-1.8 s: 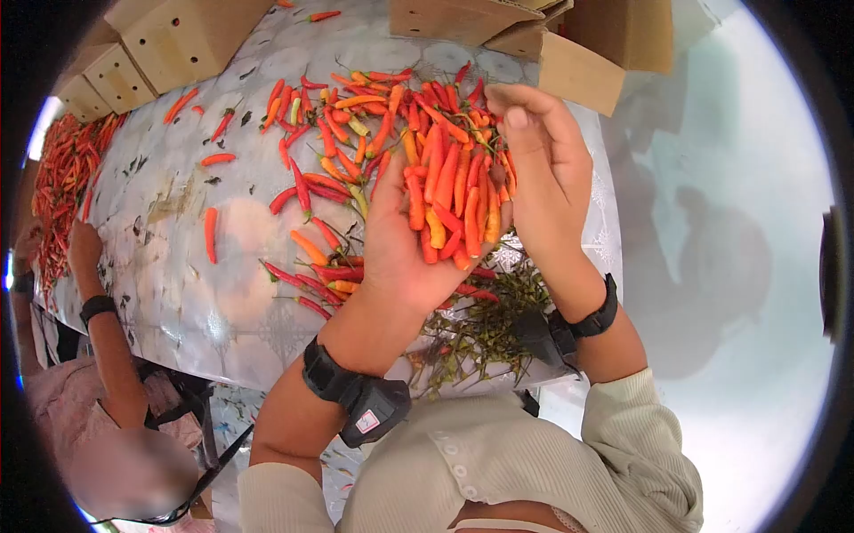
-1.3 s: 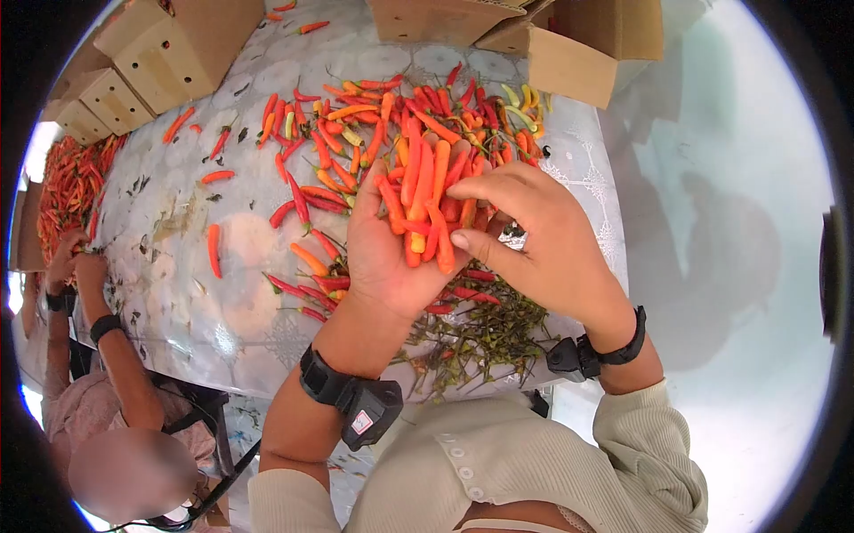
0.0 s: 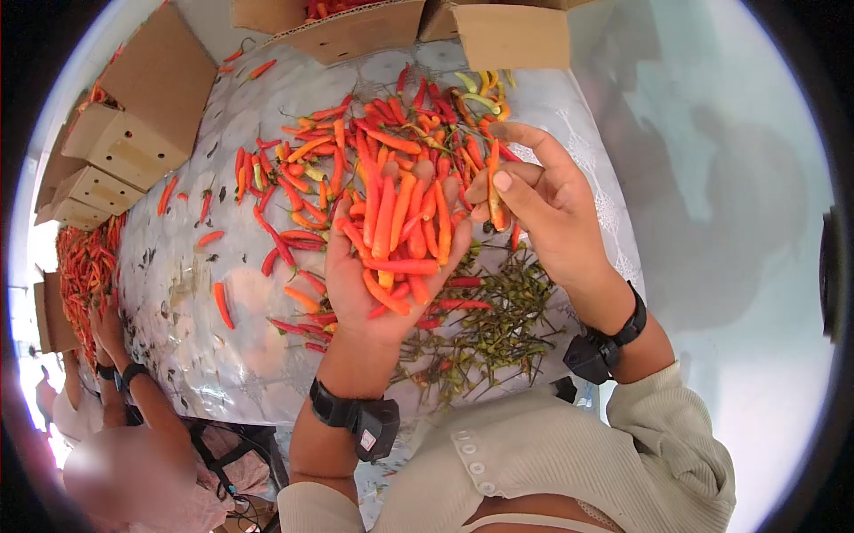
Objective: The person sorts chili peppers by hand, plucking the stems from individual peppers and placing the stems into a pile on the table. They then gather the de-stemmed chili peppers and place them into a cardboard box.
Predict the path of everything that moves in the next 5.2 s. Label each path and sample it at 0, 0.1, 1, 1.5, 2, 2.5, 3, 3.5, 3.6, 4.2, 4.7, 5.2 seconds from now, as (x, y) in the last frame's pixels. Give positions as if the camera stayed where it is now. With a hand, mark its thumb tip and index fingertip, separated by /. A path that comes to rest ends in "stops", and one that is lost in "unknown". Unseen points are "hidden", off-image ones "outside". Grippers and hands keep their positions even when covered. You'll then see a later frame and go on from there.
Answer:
handful of red and orange chili peppers: (396, 237) (392, 234) (408, 241) (395, 235) (401, 240) (395, 238) (375, 224) outside outside hidden hidden hidden
blemished orange chili pepper: (495, 187) (500, 182) (666, 329) hidden hidden hidden hidden hidden hidden hidden hidden hidden
small cluster of red and orange chili peppers: (311, 328) (311, 328) (311, 328) (311, 328) (311, 328) (311, 328) (311, 328) (311, 328) (311, 328) (311, 328) (355, 320) (392, 267)
left hand: (351, 206)/(393, 161) (347, 205)/(389, 159) (383, 223)/(421, 178) (342, 204)/(396, 162) (345, 210)/(399, 174) (339, 205)/(386, 161) (311, 200)/(357, 157) unknown
right hand: (503, 171)/(487, 133) (507, 167)/(490, 134) (665, 325)/(664, 322) (628, 196)/(624, 176) (419, 219)/(432, 172) (442, 175)/(436, 156) (469, 165)/(465, 172) (491, 173)/(478, 182) (492, 168)/(479, 178) (477, 175)/(480, 166) (469, 296)/(467, 273) (481, 247)/(481, 233)

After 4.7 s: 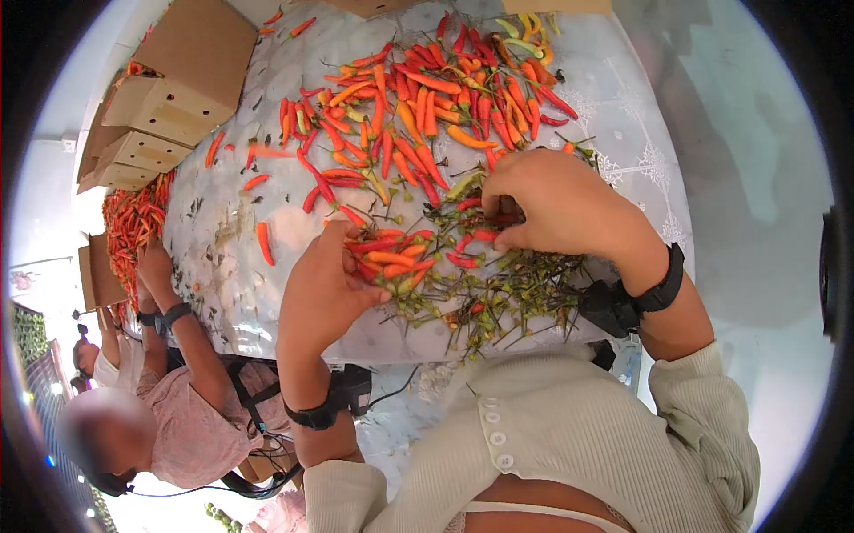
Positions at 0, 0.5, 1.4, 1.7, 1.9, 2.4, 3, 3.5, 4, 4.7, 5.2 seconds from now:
small cluster of red and orange chili peppers: (390, 256) (424, 200) (441, 204) (441, 204) (441, 204) hidden hidden hidden hidden hidden hidden
red chili pepper: hidden hidden hidden hidden (484, 123) (475, 133) (478, 147) (521, 102) (514, 132) (503, 175) (508, 175)
long red chili pepper: hidden hidden hidden hidden hidden hidden hidden hidden hidden (411, 146) (477, 154)
left hand: (384, 294)/(358, 236) (411, 139)/(403, 133) (415, 152)/(416, 151) (416, 154)/(417, 155) (416, 156)/(416, 156) (452, 172)/(451, 163) (459, 177)/(446, 177) (400, 164)/(401, 154) (402, 161)/(403, 148) (443, 170)/(442, 163) (466, 194)/(457, 185)
right hand: (505, 235)/(504, 211) (519, 186)/(520, 172) (523, 201)/(525, 181) (516, 204)/(519, 182) (501, 141)/(498, 125) (464, 161)/(466, 147) (457, 175)/(463, 159) (501, 112)/(493, 114) (462, 217)/(465, 200) (462, 177)/(470, 169) (455, 178)/(472, 163)

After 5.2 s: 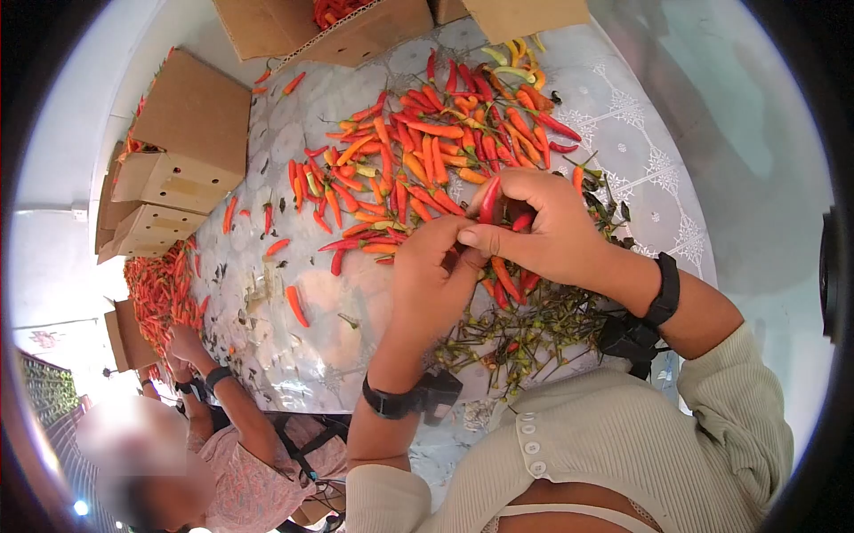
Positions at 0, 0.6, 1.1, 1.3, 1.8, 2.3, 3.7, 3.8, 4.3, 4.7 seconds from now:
long red chili pepper: (490, 203) (492, 199) (526, 159) (523, 165) (532, 207) (505, 219) (528, 207) (527, 203) (536, 224) (535, 224)
curved red chili pepper: hidden hidden hidden (427, 244) (420, 241) (421, 245) (486, 198) (489, 194) (521, 169) (520, 170)
left hand: (485, 243)/(476, 234) (485, 247)/(467, 248) (463, 242)/(451, 238) (413, 217)/(403, 214) (426, 251)/(417, 233) (452, 238)/(433, 225) (473, 250)/(465, 247) (472, 253)/(462, 246) (452, 251)/(445, 229) (457, 253)/(444, 236)
right hand: (472, 234)/(487, 214) (472, 217)/(478, 217) (516, 144)/(523, 166) (506, 155)/(497, 166) (502, 160)/(491, 192) (476, 248)/(478, 214) (474, 225)/(490, 243) (476, 219)/(487, 236) (495, 183)/(496, 202) (490, 183)/(497, 203)

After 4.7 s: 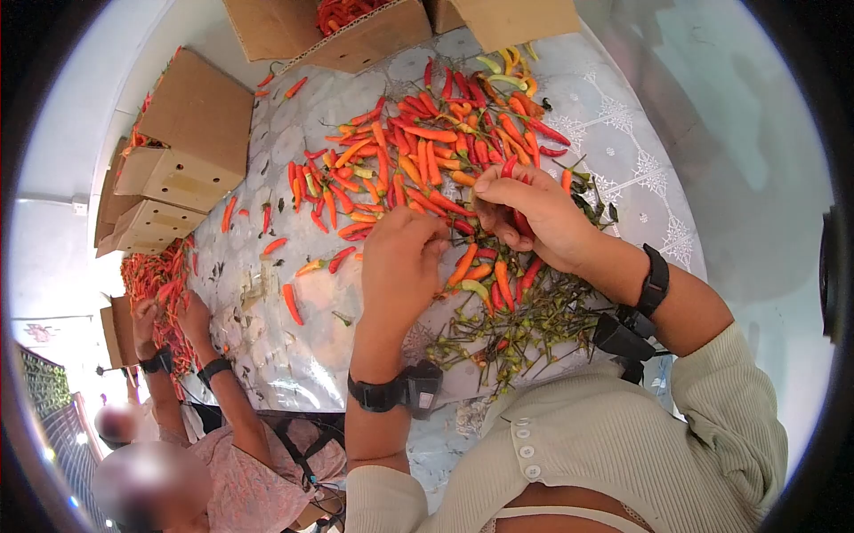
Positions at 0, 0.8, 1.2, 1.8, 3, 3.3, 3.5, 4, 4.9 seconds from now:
long red chili pepper: (523, 221) (521, 222) (522, 190) (511, 221) (513, 199) (520, 203) (519, 203) hidden hidden
curved red chili pepper: (508, 169) (508, 170) (505, 181) (497, 227) (502, 202) (508, 201) (511, 202) (602, 188) (735, 178)
small orange chili pepper: hidden hidden (371, 237) (406, 238) (440, 255) (407, 237) (418, 239) (408, 239) (435, 247)
left hand: (449, 252)/(437, 234) (425, 284)/(430, 265) (401, 225)/(384, 217) (436, 235)/(418, 220) (477, 264)/(465, 264) (445, 237)/(433, 233) (459, 246)/(446, 235) (438, 240)/(428, 228) (470, 249)/(459, 239)
right hand: (480, 182)/(487, 201) (478, 181)/(483, 204) (467, 200)/(470, 206) (455, 255)/(457, 242) (469, 215)/(476, 235) (463, 238)/(464, 231) (462, 238)/(461, 236) (760, 127)/(739, 131) (702, 173)/(679, 181)

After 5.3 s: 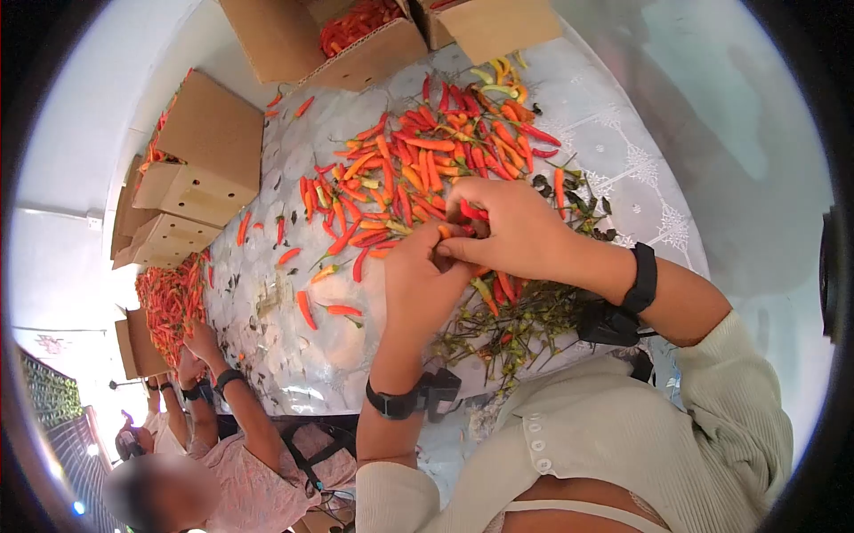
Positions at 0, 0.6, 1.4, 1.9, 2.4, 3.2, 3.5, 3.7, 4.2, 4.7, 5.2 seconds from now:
long red chili pepper: hidden (514, 195) (523, 168) (520, 174) (512, 192) (528, 163) (518, 112) (506, 67) outside outside hidden
curved red chili pepper: (472, 212) (501, 183) (513, 162) (511, 167) (501, 183) (519, 150) (509, 97) (496, 51) outside outside hidden
small orange chili pepper: (444, 232) (484, 200) (500, 171) (496, 172) (486, 192) (501, 155) (489, 98) (476, 48) outside outside outside
yellow-green and orange chili pepper: (484, 294) (484, 294) (484, 294) (445, 223) (469, 200) (475, 174) (503, 89) (497, 65) hidden hidden hidden
left hand: (468, 259)/(463, 247) (462, 232)/(462, 228) (469, 281)/(464, 262) (428, 231)/(418, 228) (450, 231)/(441, 231) (418, 225)/(419, 226) (437, 227)/(433, 226) (438, 231)/(433, 228) (441, 234)/(438, 237) (454, 239)/(447, 242) (458, 239)/(451, 242)
right hand: (449, 249)/(460, 218) (459, 215)/(470, 213) (480, 162)/(487, 188) (476, 182)/(469, 195) (456, 217)/(463, 213) (475, 169)/(475, 184) (513, 87)/(519, 109) (510, 57)/(501, 73) unknown

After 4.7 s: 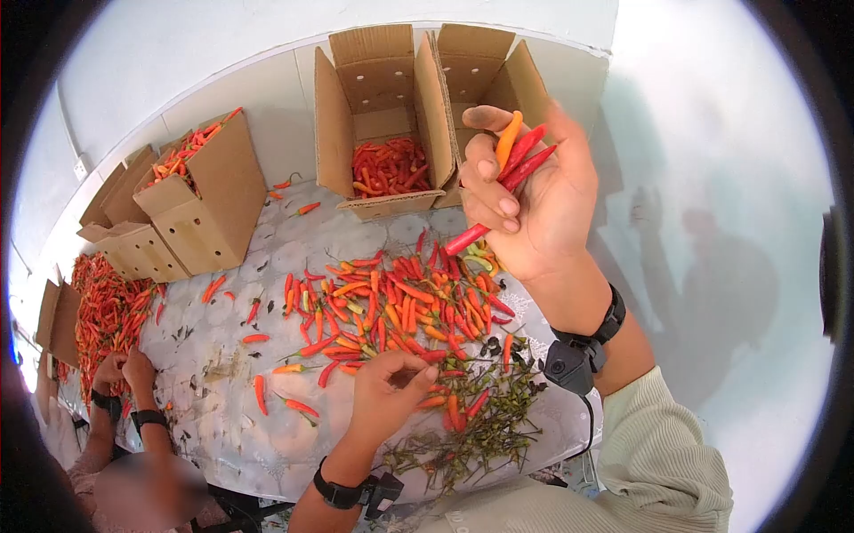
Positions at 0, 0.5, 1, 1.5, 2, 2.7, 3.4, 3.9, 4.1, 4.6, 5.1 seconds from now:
long red chili pepper: (528, 167) (562, 157) (573, 97) hidden hidden hidden hidden hidden hidden hidden hidden
curved red chili pepper: (524, 145) (565, 130) (577, 80) hidden hidden hidden hidden hidden hidden hidden hidden
orange-red chili pepper: hidden hidden hidden hidden hidden (461, 343) (455, 358) (456, 355) (461, 348) (458, 369) (472, 351)
slender red chili pepper: hidden hidden hidden hidden hidden hidden hidden hidden hidden (438, 340) (460, 344)
left hand: (434, 372)/(426, 373) (436, 372)/(428, 373) (434, 370)/(424, 371) (421, 364)/(412, 368) (416, 362)/(409, 375) (438, 362)/(430, 359) (439, 373)/(431, 374) (445, 376)/(436, 377) (443, 384)/(439, 382) (427, 356)/(428, 354) (437, 364)/(438, 376)
right hand: (555, 103)/(477, 119) (528, 94)/(474, 104) (541, 55)/(507, 73) (554, 119)/(528, 123) (464, 339)/(476, 331) (459, 344)/(459, 337) (445, 368)/(441, 359) (454, 350)/(448, 359) (457, 341)/(454, 351) (442, 384)/(446, 375) (446, 359)/(441, 355)

